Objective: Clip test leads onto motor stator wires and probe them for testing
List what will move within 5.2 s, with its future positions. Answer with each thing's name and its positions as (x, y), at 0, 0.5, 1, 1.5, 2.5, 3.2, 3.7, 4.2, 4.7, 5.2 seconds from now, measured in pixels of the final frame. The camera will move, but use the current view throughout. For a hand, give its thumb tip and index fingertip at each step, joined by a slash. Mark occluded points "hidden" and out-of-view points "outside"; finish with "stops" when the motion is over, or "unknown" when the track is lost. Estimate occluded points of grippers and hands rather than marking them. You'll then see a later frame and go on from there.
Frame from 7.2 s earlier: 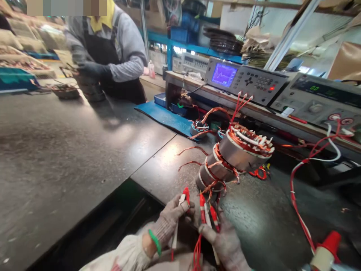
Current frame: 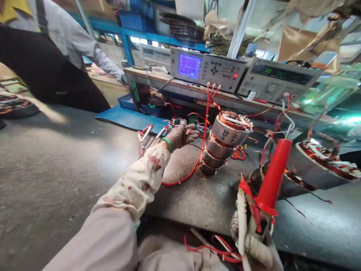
large red high-voltage probe: hidden (289, 189) (273, 143) (278, 165) (260, 192) (259, 175) (246, 188) (240, 210) (231, 212) (276, 244)
single red alligator clip lead with white sleeve: hidden (249, 202) (242, 158) (238, 178) (179, 134) (196, 134) (192, 149) (188, 166) (193, 172) (232, 187)
left hand: (189, 120)/(193, 128) (184, 136)/(191, 135) (214, 141)/(208, 140) (205, 150)/(204, 145) (178, 152)/(186, 157) (188, 143)/(191, 132) (186, 156)/(189, 147) (183, 169)/(184, 162) (184, 181)/(187, 174) (227, 191)/(228, 183)

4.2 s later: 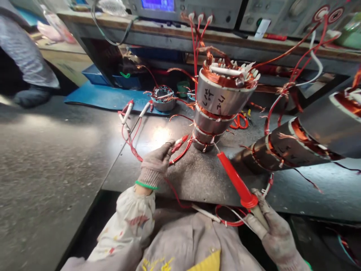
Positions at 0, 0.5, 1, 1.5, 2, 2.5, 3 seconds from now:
large red high-voltage probe: (238, 183) (230, 185) (281, 210) (292, 220) (331, 211) outside (294, 212)
single red alligator clip lead with white sleeve: (179, 144) (186, 149) (228, 160) (231, 156) (250, 138) (259, 122) (240, 152)
left hand: (171, 149)/(173, 140) (177, 160)/(180, 151) (224, 165)/(226, 156) (228, 160)/(230, 150) (242, 146)/(244, 134) (260, 132)/(263, 117) (230, 155)/(233, 146)
right hand: (248, 211)/(255, 191) (243, 214)/(245, 194) (282, 247)/(296, 227) (292, 249)/(312, 232) (329, 259)/outside (350, 242)/outside (291, 252)/(315, 237)

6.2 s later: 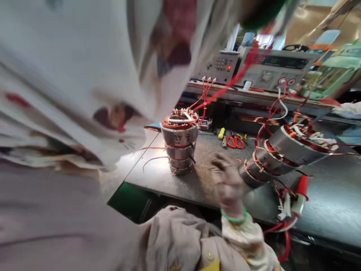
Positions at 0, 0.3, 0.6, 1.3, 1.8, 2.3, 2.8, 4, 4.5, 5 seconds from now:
bunch of red test leads with alligator clips: hidden (296, 162) (209, 177) (173, 185) (178, 153) (186, 139) (190, 140) (182, 151) (187, 163) (178, 169)

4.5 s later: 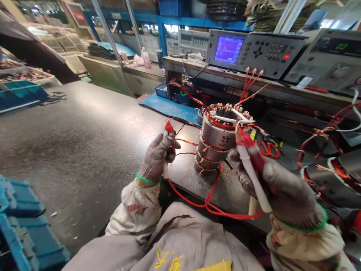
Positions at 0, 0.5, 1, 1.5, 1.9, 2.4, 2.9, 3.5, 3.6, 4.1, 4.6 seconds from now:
bunch of red test leads with alligator clips: (228, 169) (213, 170) (214, 165) (213, 163) (212, 163) (208, 177) (201, 174) (205, 175) (203, 173) (202, 171) (203, 174)
left hand: (174, 135)/(174, 138) (177, 142)/(176, 139) (180, 139)/(178, 146) (179, 139)/(177, 146) (181, 137)/(178, 139) (179, 158)/(177, 159) (179, 157)/(175, 154) (184, 154)/(177, 153) (184, 153)/(176, 153) stops

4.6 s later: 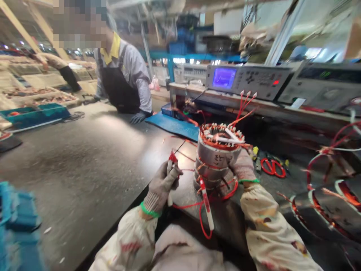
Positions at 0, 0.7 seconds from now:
bunch of red test leads with alligator clips: (201, 192) (202, 210)
left hand: (181, 167)/(175, 168) (181, 181)/(178, 184)
right hand: (230, 155)/(230, 153) (209, 216)/(209, 206)

